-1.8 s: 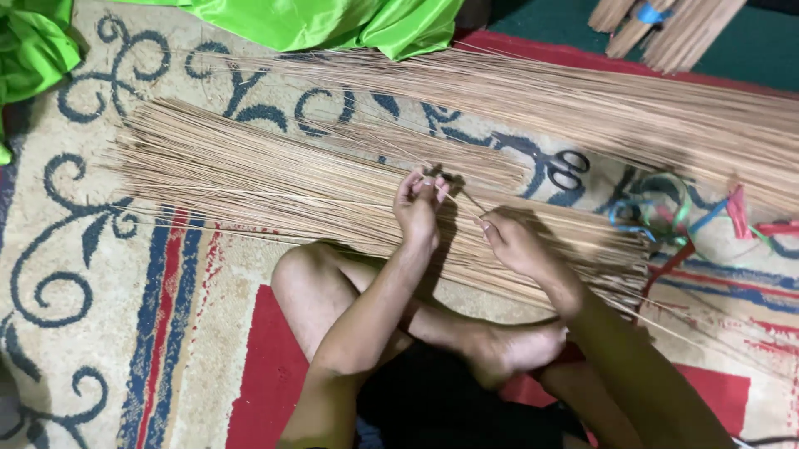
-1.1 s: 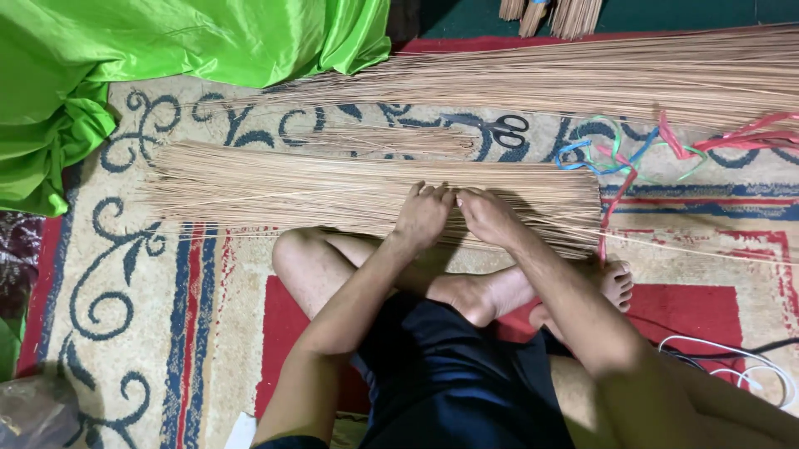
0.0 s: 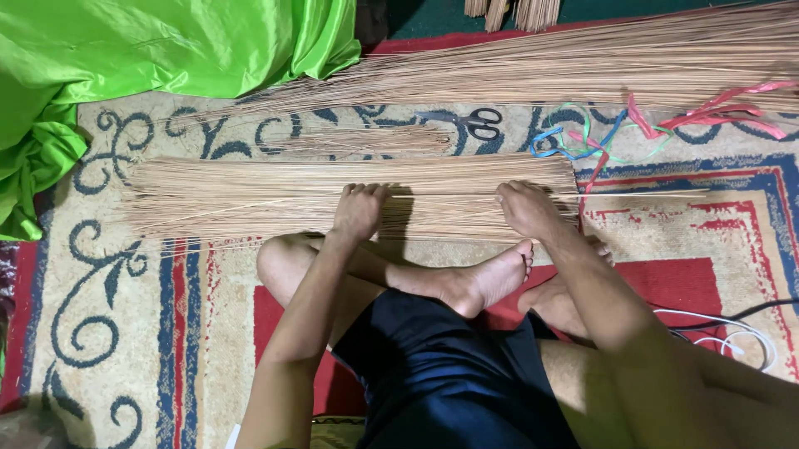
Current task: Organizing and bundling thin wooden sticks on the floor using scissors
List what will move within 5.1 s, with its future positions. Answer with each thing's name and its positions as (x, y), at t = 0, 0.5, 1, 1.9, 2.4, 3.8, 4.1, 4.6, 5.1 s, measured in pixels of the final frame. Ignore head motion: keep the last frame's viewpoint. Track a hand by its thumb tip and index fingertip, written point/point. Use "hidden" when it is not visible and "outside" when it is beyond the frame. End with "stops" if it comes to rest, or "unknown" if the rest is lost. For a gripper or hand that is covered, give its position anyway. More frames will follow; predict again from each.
trimmed thin wooden stick: (418, 196) (397, 192) (377, 197) (360, 198) (354, 198) hidden hidden hidden hidden
left hand: (382, 203)/(384, 197) (391, 207)/(404, 199) (400, 211)/(411, 202) (410, 240)/(417, 188) (401, 235)/(408, 187) (413, 150)/(409, 134) (394, 100)/(393, 93) (382, 101)/(381, 96) (383, 96)/(378, 95)
right hand: (501, 200)/(499, 196) (496, 197)/(494, 190) (502, 199)/(497, 194) (514, 213)/(514, 200) (508, 216)/(508, 199) (475, 138)/(481, 122) (455, 112)/(459, 97) (447, 88)/(446, 78) (449, 94)/(450, 85)

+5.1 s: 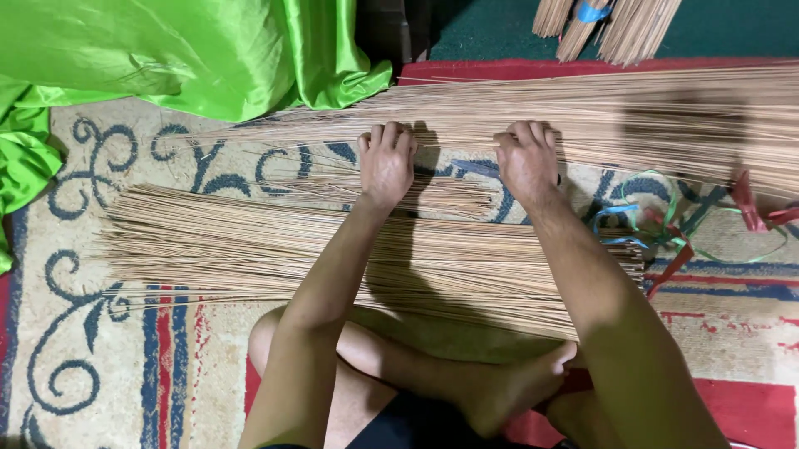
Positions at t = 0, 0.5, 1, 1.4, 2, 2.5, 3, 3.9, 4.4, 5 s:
long thin wooden stick: (462, 143) (526, 228) (522, 260) (465, 263) (417, 270) (378, 269) (358, 261) (361, 267) (352, 270) (352, 272)
left hand: (413, 148)/(407, 149) (461, 247)/(463, 239) (416, 266)/(414, 263) (456, 280)/(457, 277) (481, 296)/(481, 297) (454, 292)/(451, 290) (453, 278)/(454, 275) (464, 265)/(463, 262) (451, 258)/(454, 254) (454, 275)/(457, 279)
right hand: (497, 154)/(501, 144) (473, 236)/(476, 232) (554, 270)/(554, 262) (519, 283)/(520, 275) (499, 295)/(500, 290) (536, 298)/(535, 291) (601, 288)/(601, 282) (641, 291)/(635, 278) (664, 276)/(672, 266) (651, 274)/(673, 266)

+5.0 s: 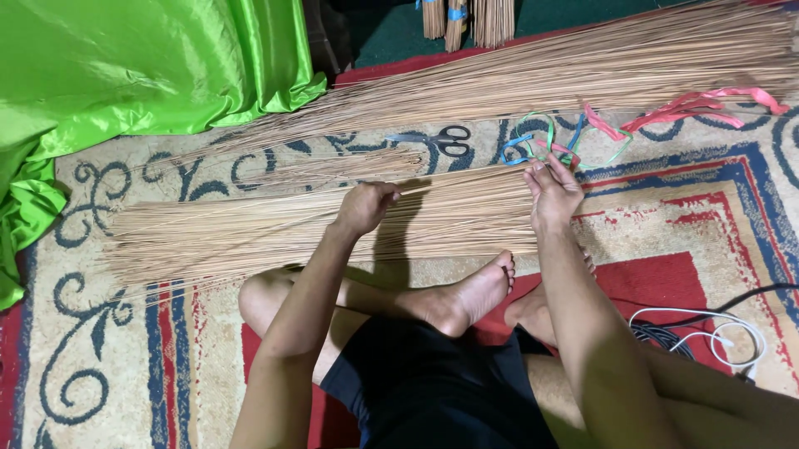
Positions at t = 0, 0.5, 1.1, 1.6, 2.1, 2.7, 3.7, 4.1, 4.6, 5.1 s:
trimmed thin wooden stick: (340, 203) (334, 209) (358, 213) (402, 205) (444, 206) (475, 204) (502, 219) (500, 215) (492, 199) (469, 192)
long thin wooden stick: (315, 208) (309, 214) (328, 220) (365, 209) (401, 207) (438, 205) (458, 212) (456, 206) (453, 192) (434, 184)
left hand: (393, 195)/(397, 199) (396, 198)/(397, 202) (418, 217)/(419, 217) (403, 218)/(405, 221) (388, 218)/(392, 213) (395, 218)/(398, 215) (407, 218)/(406, 207) (405, 201)/(403, 188) (392, 188)/(394, 178) (382, 183)/(384, 172)
right hand: (535, 163)/(549, 153) (534, 166)/(553, 155) (442, 212)/(433, 208) (460, 214)/(456, 214) (483, 207)/(481, 207) (469, 211)/(464, 210) (435, 213)/(436, 218) (436, 208)/(431, 215) (444, 167)/(444, 170) (456, 145)/(455, 131)

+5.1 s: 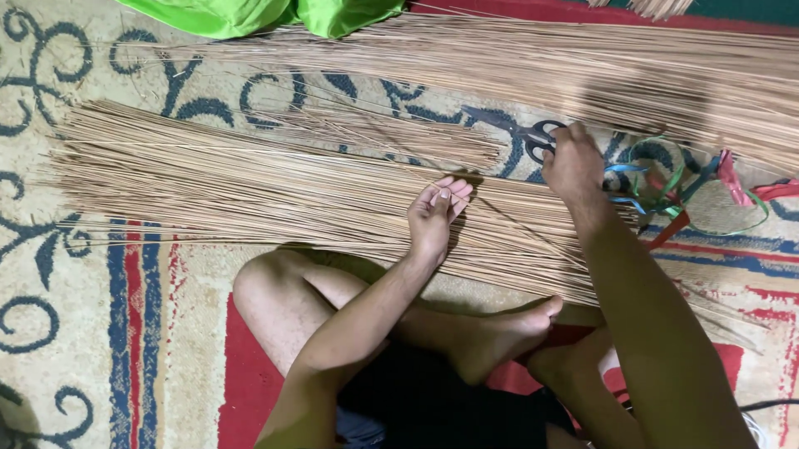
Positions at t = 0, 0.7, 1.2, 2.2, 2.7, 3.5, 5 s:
trimmed thin wooden stick: (556, 249) (523, 234) (492, 235) (436, 228) (416, 208) (394, 199) (374, 216)
long thin wooden stick: (512, 218) (477, 214) (449, 222) (396, 221) (380, 203) (358, 197) (331, 219)
left hand: (444, 192)/(451, 178) (385, 190)/(390, 175) (420, 228)/(396, 218) (417, 233)/(429, 226) (440, 215)/(446, 213) (440, 211)/(442, 207) (422, 230)/(431, 222)
right hand: (546, 156)/(552, 137) (501, 237)/(494, 238) (491, 244)/(486, 238) (474, 247)/(475, 241) (530, 237)/(527, 227) (573, 239)/(577, 234) (646, 239)/(654, 228)

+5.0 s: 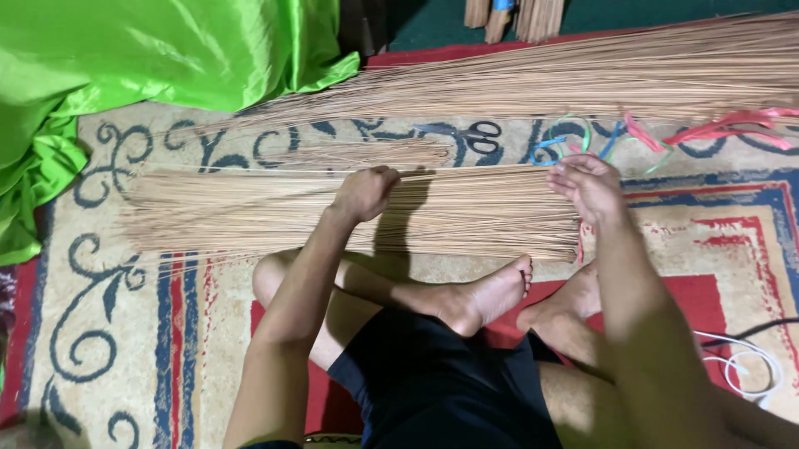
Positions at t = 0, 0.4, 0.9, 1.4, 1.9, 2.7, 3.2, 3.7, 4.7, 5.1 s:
trimmed thin wooden stick: (350, 190) (349, 199) (348, 201) (371, 204) (418, 202) (479, 205) (511, 208) (528, 217) (541, 226) (548, 226)
long thin wooden stick: (318, 195) (321, 203) (319, 206) (337, 206) (384, 202) (444, 203) (473, 205) (496, 211) (516, 223) (530, 223)
left hand: (386, 192)/(393, 187) (393, 194)/(393, 198) (394, 198)/(395, 202) (427, 211)/(429, 212) (407, 212)/(410, 214) (417, 216)/(421, 216) (409, 214)/(412, 213) (416, 219)/(421, 218) (437, 227)/(442, 224) (417, 220)/(424, 220)
right hand: (556, 167)/(562, 160) (553, 167)/(582, 155) (553, 170)/(569, 160) (463, 212)/(458, 206) (499, 206)/(495, 207) (487, 215)/(485, 215) (501, 211)/(500, 211) (482, 218)/(484, 217) (462, 226)/(458, 225) (463, 222)/(463, 223)

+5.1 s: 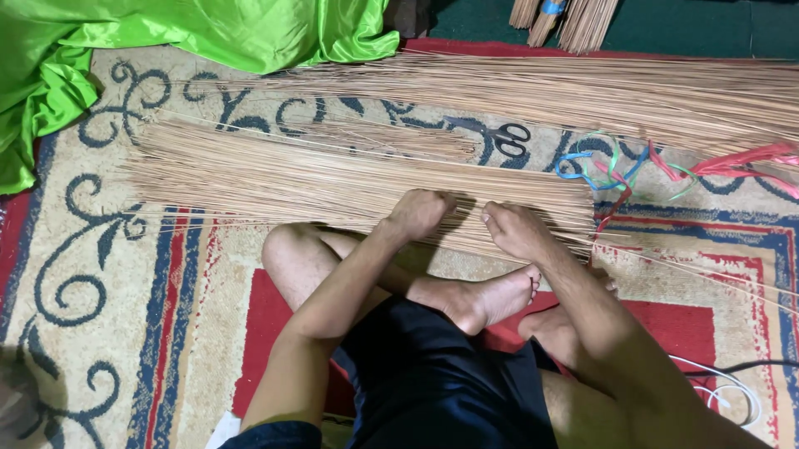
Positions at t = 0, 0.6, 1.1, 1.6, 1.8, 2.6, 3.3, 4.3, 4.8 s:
black-handled scissors: (494, 136) (494, 136) (494, 136) (496, 132) (516, 129) (439, 116) (441, 119) stops
trimmed thin wooden stick: (574, 237) (581, 215) (579, 206) (536, 192) (532, 191) (527, 199) stops
long thin wooden stick: (556, 232) (581, 218) (579, 209) (536, 192) (532, 191) (527, 199) stops
left hand: (440, 212)/(446, 214) (443, 182)/(423, 166) (436, 153)/(439, 143) (421, 141)/(424, 132) (419, 140)/(423, 131) (426, 145)/(431, 136) (427, 146)/(433, 135) (428, 151)/(435, 140) (428, 152)/(436, 141)
right hand: (490, 221)/(489, 222) (473, 173)/(469, 178) (458, 166)/(456, 176) (511, 147)/(514, 133) (530, 150)/(538, 142) (449, 136)/(476, 125) (453, 136)/(479, 120) (453, 133)/(470, 116) (456, 128)/(467, 122)

